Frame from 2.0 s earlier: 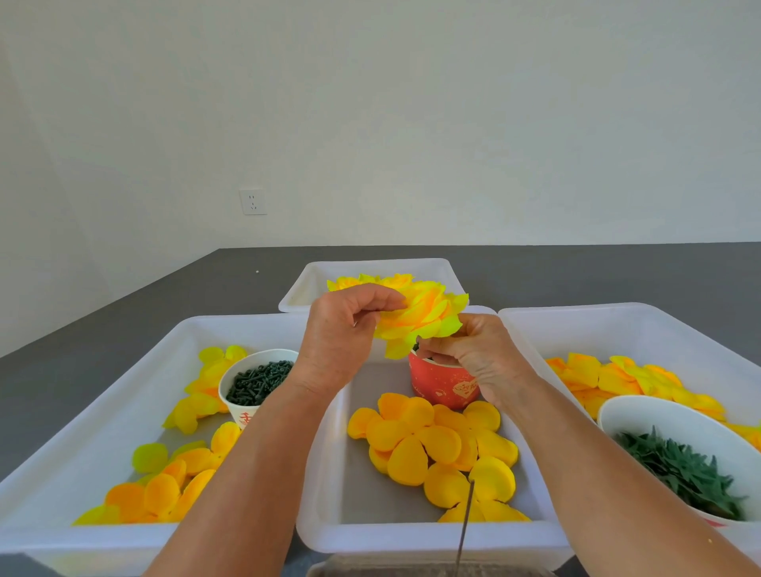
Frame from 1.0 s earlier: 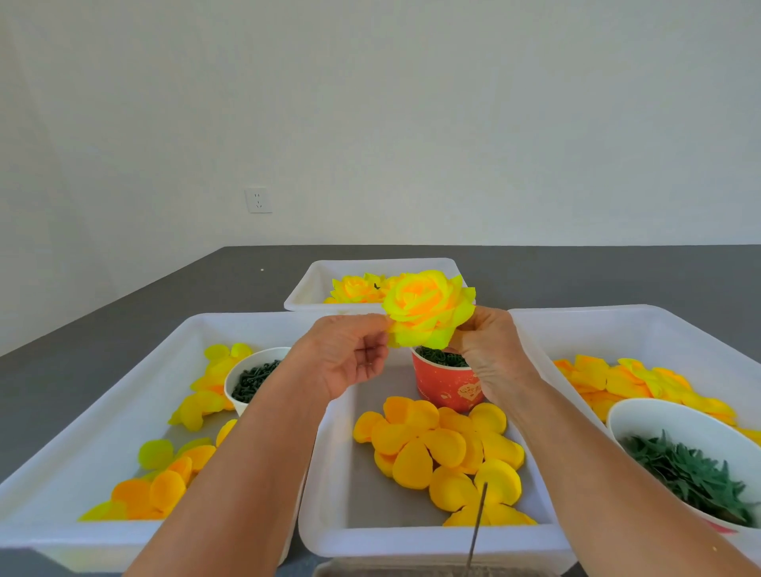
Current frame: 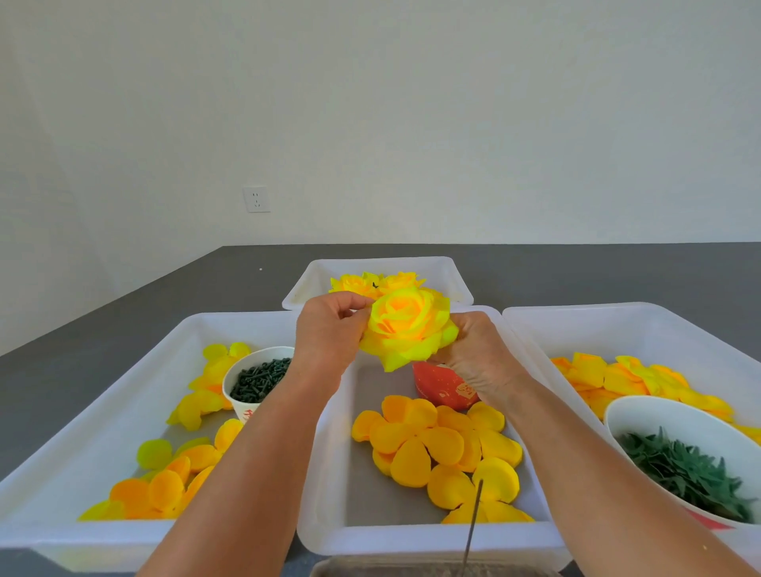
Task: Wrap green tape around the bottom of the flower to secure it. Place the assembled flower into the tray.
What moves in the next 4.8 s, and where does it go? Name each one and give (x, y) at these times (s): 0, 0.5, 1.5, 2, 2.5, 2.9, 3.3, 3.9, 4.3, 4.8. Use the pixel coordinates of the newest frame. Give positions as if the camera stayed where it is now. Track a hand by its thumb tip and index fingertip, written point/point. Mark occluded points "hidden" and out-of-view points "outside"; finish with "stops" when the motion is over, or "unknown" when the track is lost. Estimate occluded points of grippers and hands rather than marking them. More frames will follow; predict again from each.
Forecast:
yellow artificial rose: (408, 325) (413, 325) (430, 262) (429, 258) (429, 277) (424, 285) stops
left hand: (370, 306)/(380, 303) (380, 299)/(383, 308) (358, 293)/(359, 290) (358, 298)/(367, 301) (359, 298)/(370, 306) (353, 298)/(365, 305) (228, 330)/(232, 340) (196, 467)/(197, 456) (195, 449)/(202, 440) (248, 456)/(218, 432)
right hand: (407, 344)/(409, 332) (410, 342)/(413, 337) (453, 274)/(448, 278) (440, 267)/(448, 267) (450, 274)/(454, 272) (416, 282)/(413, 280) (298, 330)/(290, 337) (309, 366)/(296, 370) (308, 368)/(295, 375) (305, 369)/(294, 378)

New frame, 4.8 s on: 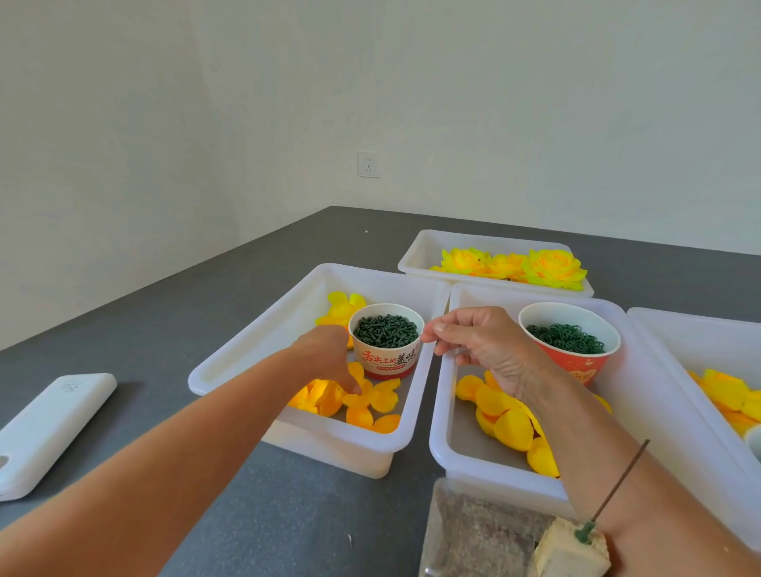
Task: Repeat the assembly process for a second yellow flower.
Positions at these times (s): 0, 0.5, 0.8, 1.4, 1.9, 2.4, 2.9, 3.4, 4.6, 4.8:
small orange-yellow four-petal piece: (323, 393) (344, 395) (351, 396) (417, 328) (420, 332) (403, 314) (410, 316) (405, 317) (404, 329) (406, 327)
left hand: (365, 388)/(343, 364) (375, 396)/(344, 373) (368, 399)/(358, 381) (406, 318)/(405, 306) (426, 321)/(425, 317) (408, 296)/(409, 308) (412, 303)/(415, 312) (411, 312)/(409, 312) (422, 310)/(417, 313) (417, 306)/(417, 312)
right hand: (433, 326)/(423, 331) (431, 327)/(423, 333) (431, 328)/(422, 332) (429, 310)/(430, 313) (428, 313)/(435, 330) (421, 324)/(421, 323) (424, 314)/(426, 319) (429, 311)/(425, 315) (427, 310)/(428, 327) (424, 318)/(420, 325)

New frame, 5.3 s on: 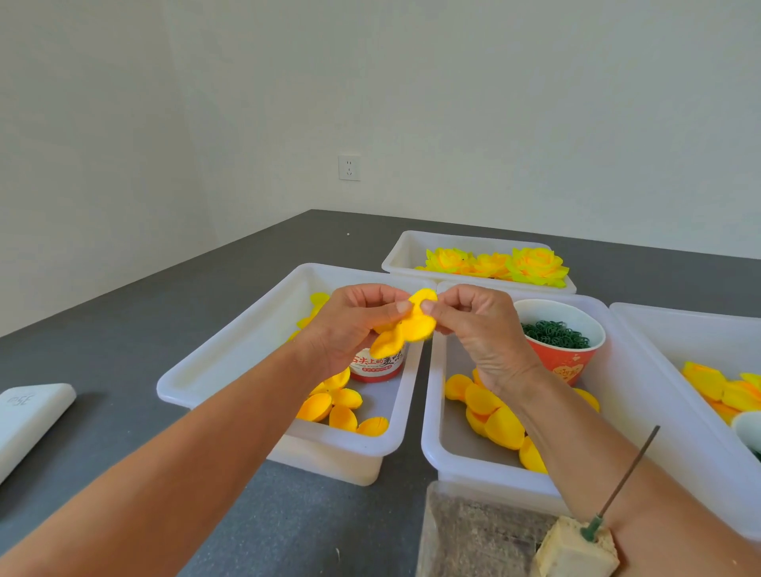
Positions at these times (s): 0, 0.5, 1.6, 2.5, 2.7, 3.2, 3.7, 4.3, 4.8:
left hand: (408, 308)/(414, 304) (408, 303)/(409, 306) (409, 305)/(419, 308) (436, 329)/(415, 316) (417, 315)/(412, 312) (403, 293)/(407, 298) (405, 300)/(412, 302) (417, 309)/(413, 320) (414, 313)/(395, 317)
right hand: (420, 304)/(425, 313) (423, 316)/(426, 317) (425, 300)/(412, 306) (418, 302)/(417, 310) (415, 303)/(410, 311) (423, 300)/(416, 286) (426, 307)/(424, 294) (421, 306)/(429, 310) (418, 311)/(421, 309)

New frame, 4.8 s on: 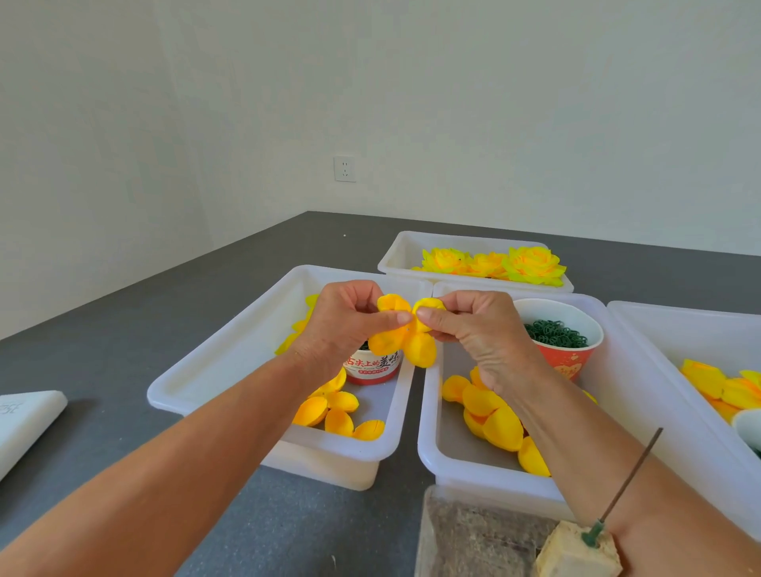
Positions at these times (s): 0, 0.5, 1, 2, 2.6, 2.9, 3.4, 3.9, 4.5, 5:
small orange-yellow four-petal piece: (405, 328) (405, 323) (426, 312) (419, 309) (426, 321) (423, 320) (408, 325) (414, 338) (410, 333) (408, 296)
left hand: (409, 314)/(390, 319) (409, 309)/(404, 315) (436, 334)/(427, 328) (407, 292)/(414, 303) (413, 306)/(419, 310) (417, 297)/(419, 302) (423, 307)/(412, 296) (421, 318)/(412, 308) (422, 310)/(406, 313) (408, 318)/(412, 319)
right hand: (413, 312)/(416, 310) (414, 301)/(432, 300) (432, 309)/(429, 313) (417, 304)/(411, 304) (424, 299)/(425, 299) (421, 296)/(429, 302) (424, 297)/(430, 310) (426, 297)/(425, 310) (426, 303)/(420, 312) (434, 293)/(432, 301)

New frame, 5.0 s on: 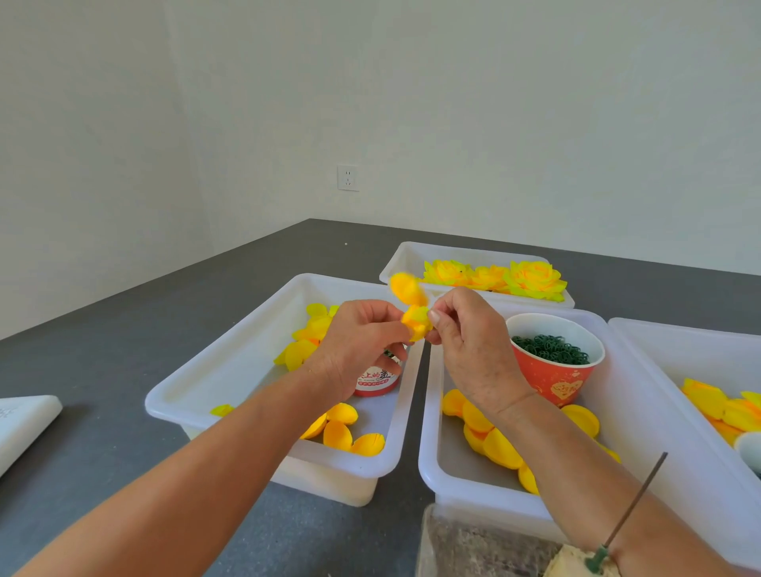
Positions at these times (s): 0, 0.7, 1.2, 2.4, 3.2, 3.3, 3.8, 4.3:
small orange-yellow four-petal piece: (411, 308) (416, 316) (419, 320) (413, 329) (412, 331) (412, 333) (409, 332) (410, 338)
yellow-green four-petal piece: (423, 316) (437, 304) (440, 307) (442, 321) (444, 324) (444, 326) (433, 341) (435, 340)
left hand: (410, 330)/(414, 332) (406, 315)/(412, 329) (415, 320)/(415, 320) (417, 323)/(410, 330) (408, 325)/(405, 329) (411, 326)/(410, 330) (400, 328)/(399, 325) (417, 324)/(419, 325)
right hand: (437, 306)/(435, 315) (440, 304)/(450, 310) (435, 309)/(435, 302) (426, 321)/(420, 308) (419, 321)/(419, 310) (416, 324)/(420, 311) (429, 323)/(429, 331) (424, 323)/(414, 319)

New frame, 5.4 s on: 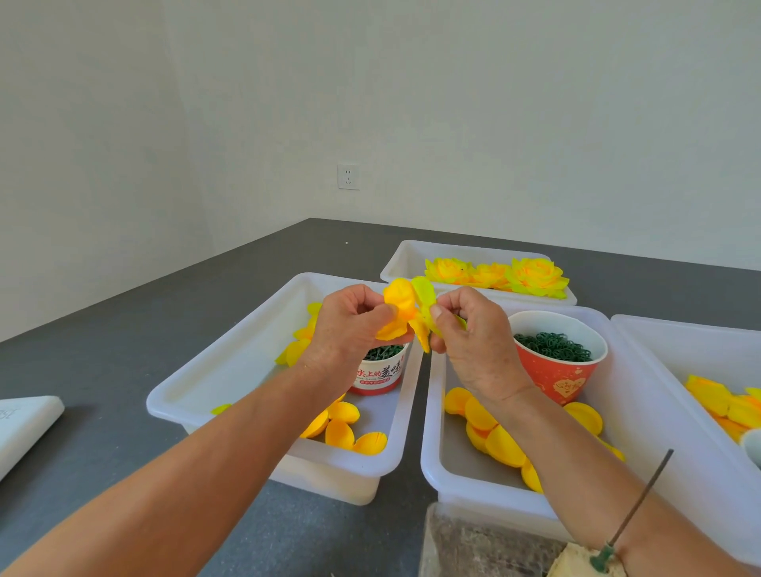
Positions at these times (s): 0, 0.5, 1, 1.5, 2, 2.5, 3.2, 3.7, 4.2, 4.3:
small orange-yellow four-petal piece: (402, 312) (406, 314) (408, 329) (389, 320) (353, 308) (274, 409) (285, 419) stops
yellow-green four-petal piece: (428, 303) (433, 305) (440, 319) (444, 315) (427, 328) (352, 341) (334, 409) (370, 418) stops
large yellow petal layer: (502, 431) (502, 431) (502, 431) (502, 431) (502, 431) (502, 431) (502, 431) (502, 431) (525, 407) (526, 386)
left hand: (394, 309)/(391, 315) (399, 313)/(396, 317) (414, 323)/(403, 329) (381, 311)/(377, 315) (332, 310)/(332, 316) (296, 371)/(299, 359) (351, 376)/(343, 366) (398, 321)/(377, 319) (482, 320)/(471, 330) (486, 318)/(477, 328)
right hand: (434, 306)/(430, 311) (441, 307)/(435, 311) (424, 321)/(430, 326) (437, 310)/(439, 308) (428, 321)/(425, 313) (388, 332)/(388, 326) (444, 316)/(448, 317) (515, 399)/(519, 388) (509, 424)/(509, 412) (523, 380)/(545, 405)

